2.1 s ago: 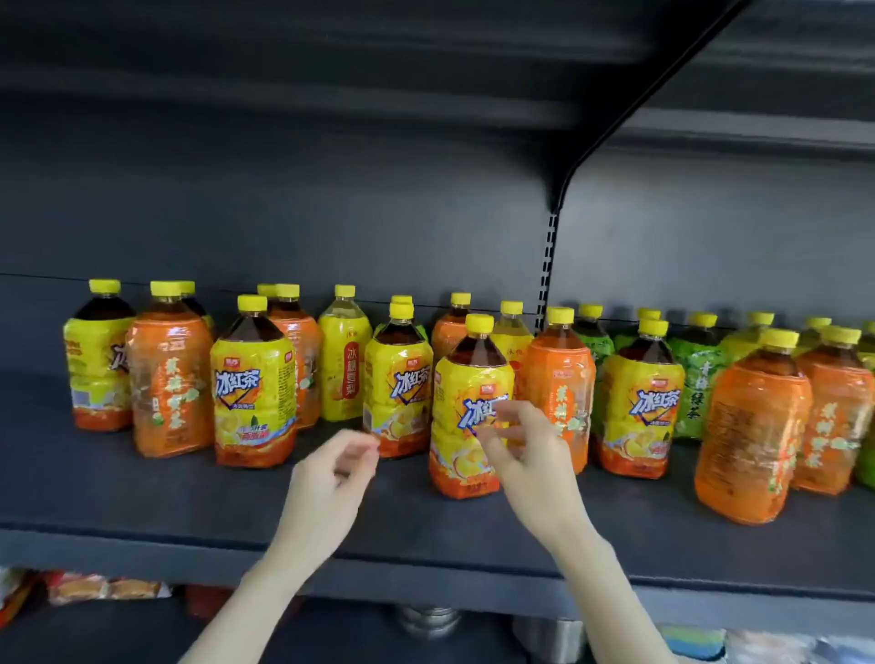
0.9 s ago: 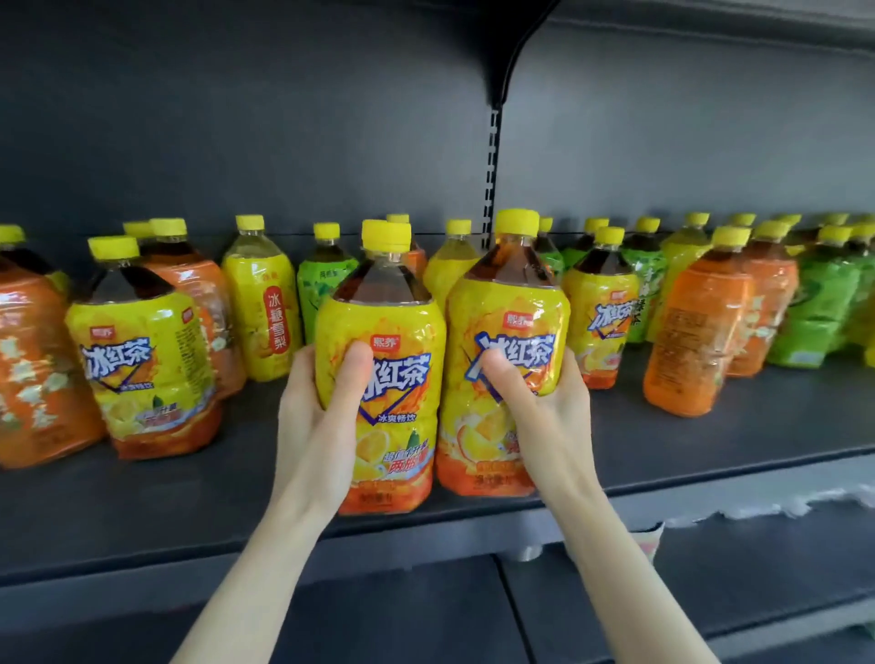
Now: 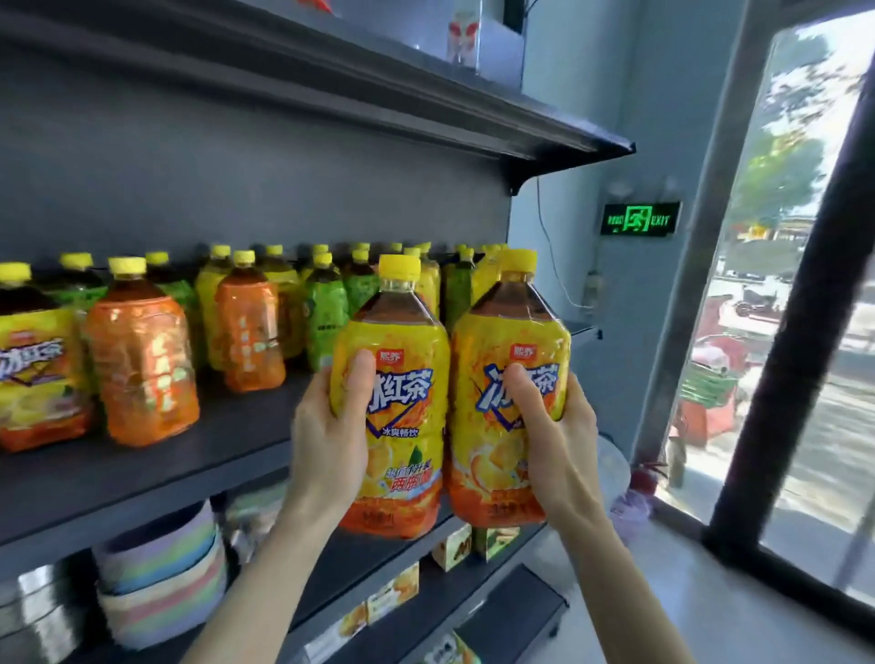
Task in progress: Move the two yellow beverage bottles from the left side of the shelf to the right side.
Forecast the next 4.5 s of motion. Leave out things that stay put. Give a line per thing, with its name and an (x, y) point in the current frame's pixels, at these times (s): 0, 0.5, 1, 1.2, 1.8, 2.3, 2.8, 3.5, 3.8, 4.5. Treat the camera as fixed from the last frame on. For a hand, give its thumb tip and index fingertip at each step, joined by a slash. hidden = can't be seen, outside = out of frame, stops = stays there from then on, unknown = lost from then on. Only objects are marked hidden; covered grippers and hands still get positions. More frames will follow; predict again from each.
yellow-label iced tea bottle: (391, 404) (583, 321) (644, 301) (617, 297) (560, 285) (536, 282) (527, 280) (525, 269) stops
yellow-label iced tea bottle: (507, 397) (655, 330) (683, 305) (651, 298) (586, 284) (576, 286) (572, 285) (554, 287) (540, 288) (540, 287)
left hand: (360, 343)/(378, 352) (572, 285)/(570, 293) (636, 277)/(628, 285) (613, 276)/(600, 282) (556, 272)/(546, 274) (539, 272)/(520, 272) (531, 272)/(514, 271) (540, 270)/(530, 273) (536, 272)/(533, 274) (534, 272)/(524, 271)
right hand: (511, 373)/(510, 375) (664, 308)/(657, 317) (694, 288)/(680, 299) (662, 283)/(651, 293) (596, 270)/(587, 277) (586, 273)/(577, 279) (582, 274)/(577, 278) (567, 279)/(556, 279) (560, 280)/(543, 273) (564, 275)/(549, 270)

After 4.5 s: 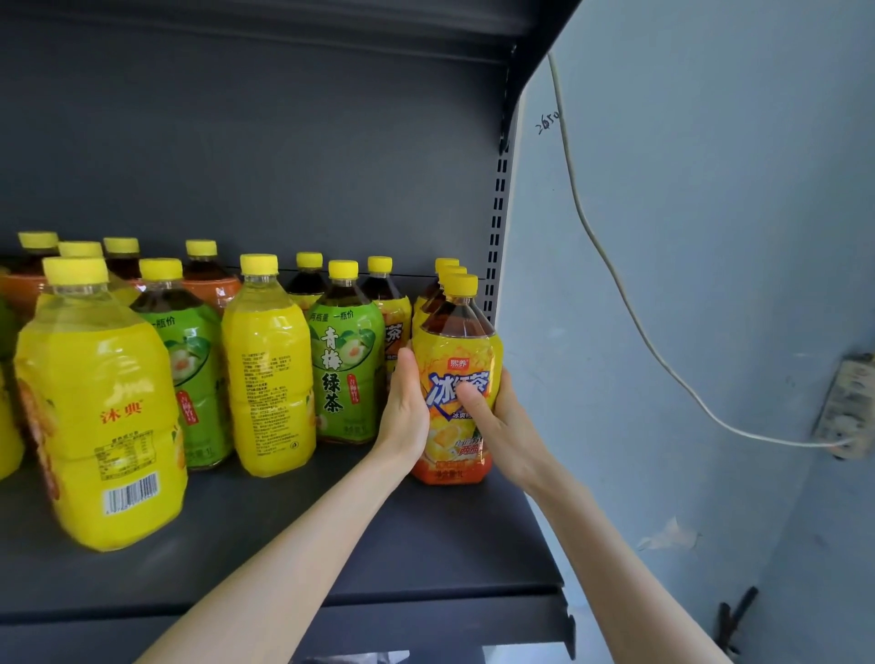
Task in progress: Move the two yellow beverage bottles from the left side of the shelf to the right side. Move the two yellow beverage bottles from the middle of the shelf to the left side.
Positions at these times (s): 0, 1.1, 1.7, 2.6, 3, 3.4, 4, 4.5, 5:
yellow pear drink bottle: (101, 411) (101, 411) (108, 410) outside outside outside outside outside outside
yellow pear drink bottle: (269, 372) (269, 372) (262, 372) outside outside outside outside outside outside
left hand: (405, 347)/(427, 337) (68, 374)/(48, 352) (28, 395)/(56, 353) outside outside outside outside outside outside
right hand: (452, 378)/(464, 350) (249, 381)/(256, 377) (190, 345)/(310, 317) outside/(28, 396) outside outside outside outside outside

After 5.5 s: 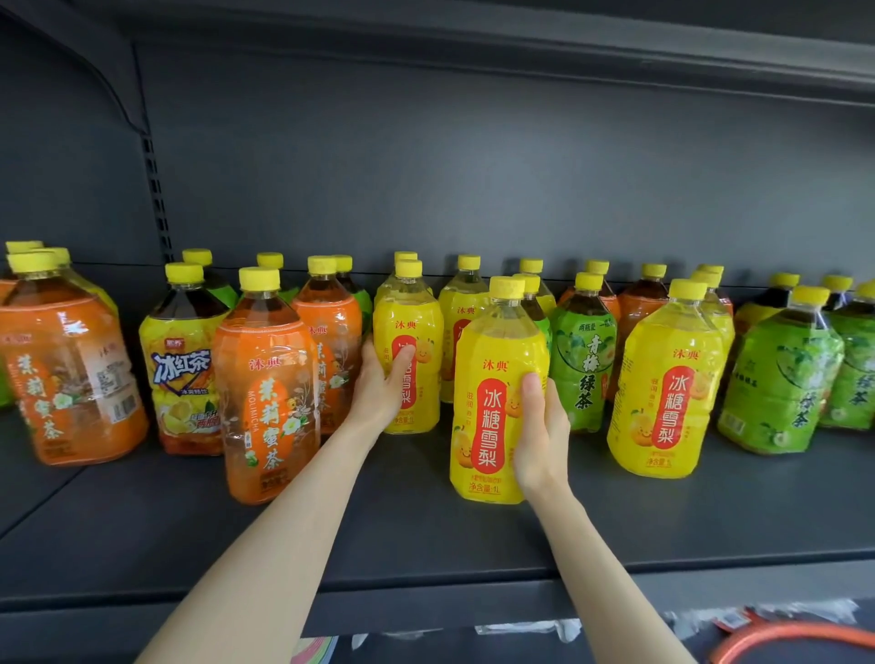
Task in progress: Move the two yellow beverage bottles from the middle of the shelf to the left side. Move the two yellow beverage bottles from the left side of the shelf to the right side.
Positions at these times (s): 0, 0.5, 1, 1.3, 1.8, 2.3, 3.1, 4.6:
yellow pear drink bottle: (407, 353) (407, 355) (383, 306) (383, 306) (383, 306) (383, 306) (383, 306) hidden
yellow pear drink bottle: (499, 397) (475, 398) (406, 379) (408, 378) (408, 378) (400, 374) stops
yellow-label iced tea bottle: (186, 366) (186, 366) (186, 366) (186, 366) (186, 366) (186, 366) (186, 366) outside
left hand: (410, 339)/(381, 326) (386, 354)/(381, 348) (367, 349)/(379, 333) (372, 352)/(386, 335) (374, 352)/(385, 334) (337, 404)/(347, 401) outside outside
right hand: (525, 371)/(509, 366) (498, 380)/(494, 369) (420, 359)/(414, 350) (425, 358)/(414, 347) (419, 355)/(416, 350) (421, 388)/(423, 377) (72, 351)/(80, 348) outside

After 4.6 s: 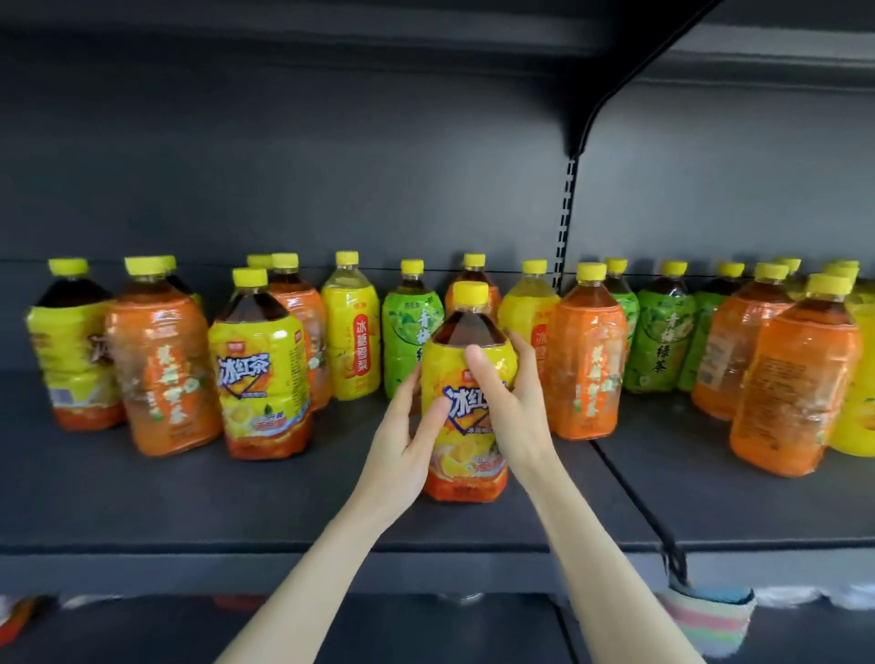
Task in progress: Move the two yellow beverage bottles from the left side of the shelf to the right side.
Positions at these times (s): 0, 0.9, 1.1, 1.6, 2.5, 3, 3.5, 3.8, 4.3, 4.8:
yellow-label iced tea bottle: (468, 400) (421, 390) (437, 397) (868, 452) outside outside outside outside outside outside
yellow-label iced tea bottle: (260, 372) (307, 391) (327, 400) (732, 434) outside outside outside outside outside outside
left hand: (449, 396)/(438, 354) (310, 374)/(286, 360) (330, 377)/(315, 360) (757, 388)/(699, 371) outside outside outside outside outside outside
right hand: (461, 350)/(494, 323) (416, 347)/(443, 336) (442, 339)/(469, 340) outside outside outside outside outside outside outside

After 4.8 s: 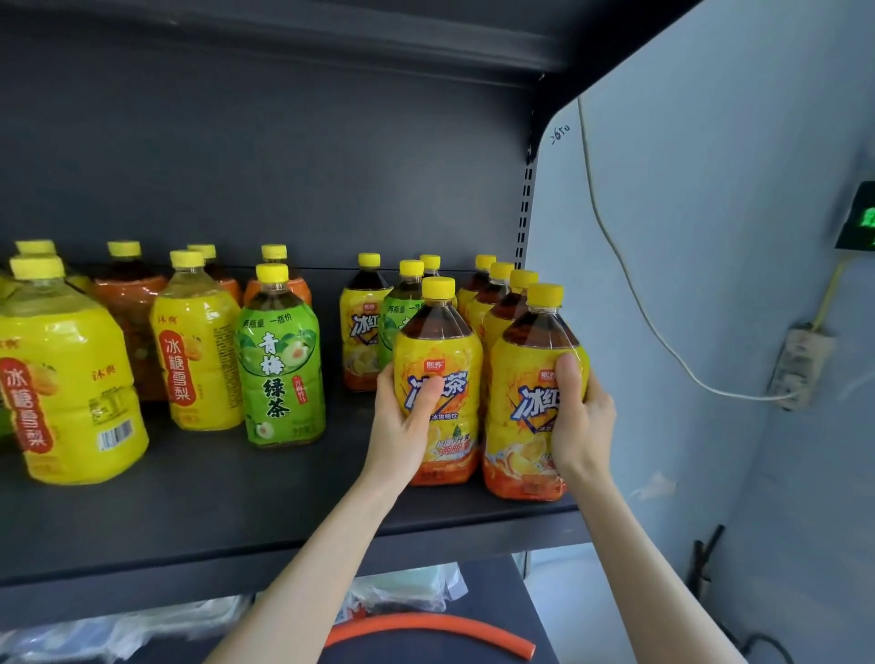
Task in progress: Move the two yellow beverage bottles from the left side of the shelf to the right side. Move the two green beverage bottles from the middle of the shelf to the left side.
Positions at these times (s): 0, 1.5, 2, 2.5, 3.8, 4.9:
yellow-label iced tea bottle: (437, 389) (458, 382) (458, 382) (458, 382) hidden hidden
green tea bottle: (279, 361) (279, 361) (281, 365) (182, 396) outside outside
green tea bottle: (399, 315) (399, 315) (399, 342) (284, 376) outside outside
left hand: (434, 377)/(417, 354) (284, 297)/(260, 270) (279, 287)/(286, 285) (178, 295)/(186, 296) unknown
right hand: (564, 353)/(542, 363) (347, 303)/(347, 296) (384, 268)/(426, 259) (261, 284)/(292, 269) unknown

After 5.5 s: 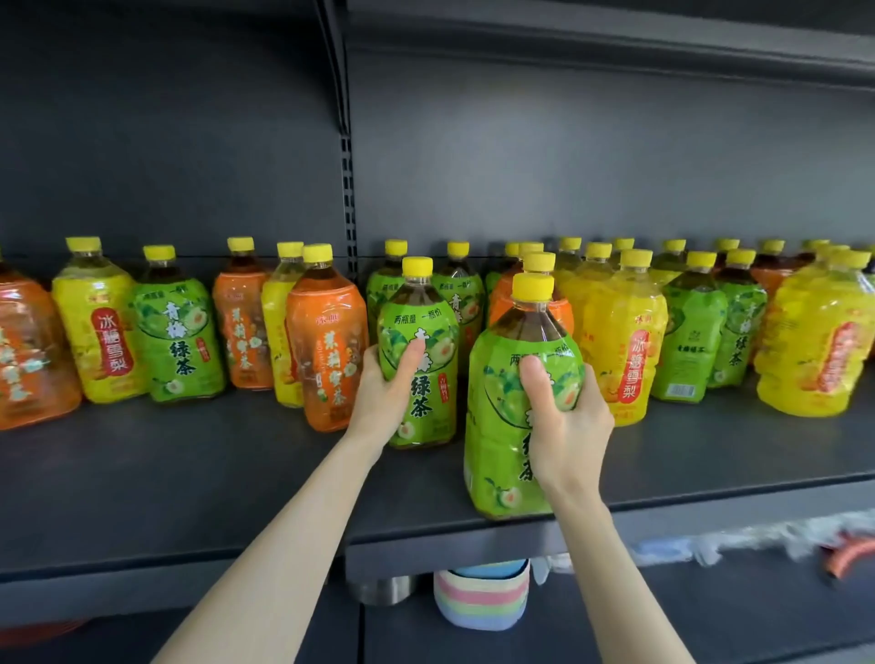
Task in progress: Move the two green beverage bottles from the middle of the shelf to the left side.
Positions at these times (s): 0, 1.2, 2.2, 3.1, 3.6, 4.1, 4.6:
green tea bottle: (418, 359) (401, 337) (376, 295) (376, 295) (376, 295) (376, 295) hidden
green tea bottle: (524, 404) (524, 406) (428, 393) (404, 362) (405, 357) (404, 361) (419, 387)
left hand: (417, 338)/(393, 331) (397, 319)/(376, 311) (378, 345)/(397, 336) (374, 343)/(365, 320) (378, 343)/(374, 318) (381, 347)/(374, 343) (483, 296)/(485, 308)
right hand: (519, 351)/(538, 363) (531, 353)/(549, 349) (435, 351)/(461, 345) (417, 330)/(442, 307) (410, 320)/(432, 298) (401, 327)/(438, 316) (558, 290)/(552, 288)

